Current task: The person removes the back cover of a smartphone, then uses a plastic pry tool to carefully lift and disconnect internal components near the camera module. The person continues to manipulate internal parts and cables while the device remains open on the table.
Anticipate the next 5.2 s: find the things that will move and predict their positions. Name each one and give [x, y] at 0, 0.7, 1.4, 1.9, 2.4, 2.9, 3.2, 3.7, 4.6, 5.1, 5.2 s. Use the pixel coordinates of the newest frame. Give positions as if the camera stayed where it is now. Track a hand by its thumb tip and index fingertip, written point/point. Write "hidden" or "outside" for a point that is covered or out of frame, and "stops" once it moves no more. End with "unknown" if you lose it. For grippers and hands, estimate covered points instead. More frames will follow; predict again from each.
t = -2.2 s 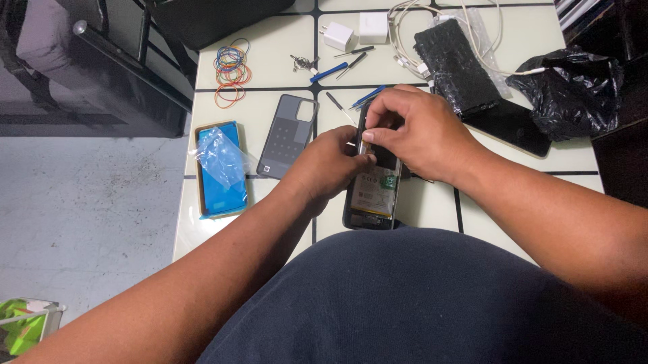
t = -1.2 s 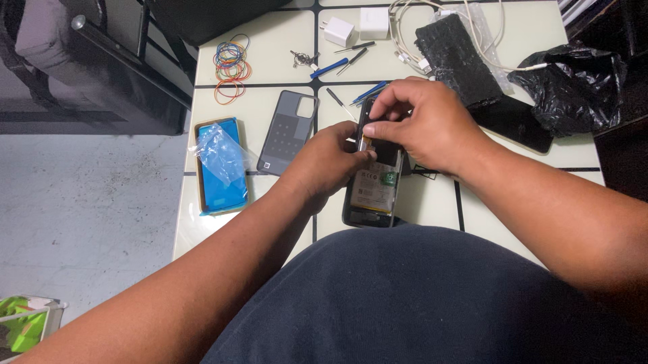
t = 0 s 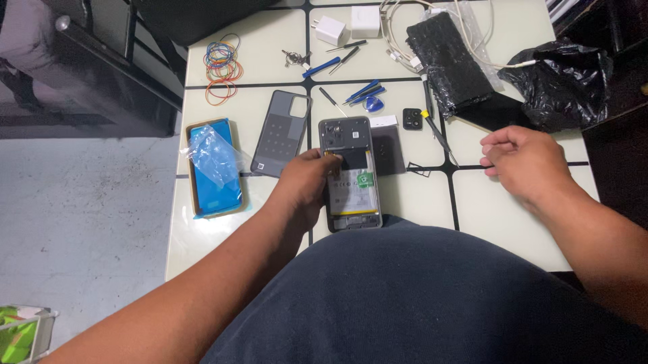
opened smartphone with exposed battery: [349, 174] [354, 177] [356, 178] [361, 177] [347, 196] [364, 197] [373, 188] [363, 186] [364, 185] stops
black screwdriver with yellow cap: [437, 135] [439, 133] [445, 130] [409, 81] [447, 128] [459, 153] [454, 158] [437, 159] [437, 158] [435, 168] [433, 166]
left hand: [340, 156]/[345, 161] [344, 161]/[347, 165] [346, 163]/[352, 167] [352, 164]/[352, 158] [350, 185]/[352, 165] [361, 186]/[366, 171] [375, 206]/[371, 164] [346, 220]/[341, 161] [340, 217]/[336, 173] [347, 216]/[341, 170] [347, 216]/[341, 170]
right hand: [489, 149]/[484, 147] [443, 149]/[448, 130] [441, 141]/[454, 93] [404, 90]/[432, 34] [446, 125]/[473, 100] [469, 146]/[490, 128] [462, 153]/[479, 142] [445, 164]/[444, 160] [441, 160]/[443, 157] [434, 158]/[436, 154] [432, 156]/[434, 152]

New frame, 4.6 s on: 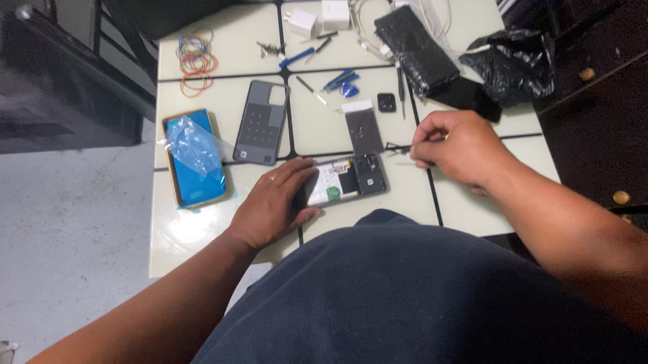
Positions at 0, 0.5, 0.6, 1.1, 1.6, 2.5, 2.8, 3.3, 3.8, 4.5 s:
black screwdriver with yellow cap: [410, 150] [408, 160] [406, 158] [396, 146] [388, 153] [380, 155] [377, 156] [379, 156] [380, 157] hidden
right hand: [414, 152]/[415, 149] [407, 150]/[408, 146] [405, 148]/[406, 144] [402, 150]/[403, 145] [397, 156]/[393, 149] [373, 157]/[379, 141] [374, 150]/[386, 143] [379, 154]/[377, 144] [383, 148]/[384, 147] [385, 157]/[382, 149]

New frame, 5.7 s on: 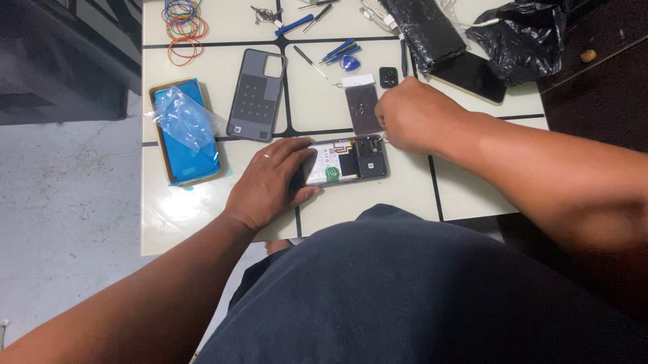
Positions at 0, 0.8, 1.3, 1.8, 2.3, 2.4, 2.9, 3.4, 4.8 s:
black screwdriver with yellow cap: [385, 141] [382, 130] [381, 131] [381, 135] hidden hidden hidden [376, 129] hidden
right hand: [395, 128]/[390, 128] [391, 132]/[389, 126] [389, 132]/[387, 125] [390, 134]/[386, 128] [376, 136]/[384, 127] [383, 134]/[385, 126] [373, 122]/[374, 117] [371, 122]/[381, 113] [379, 128]/[367, 123]

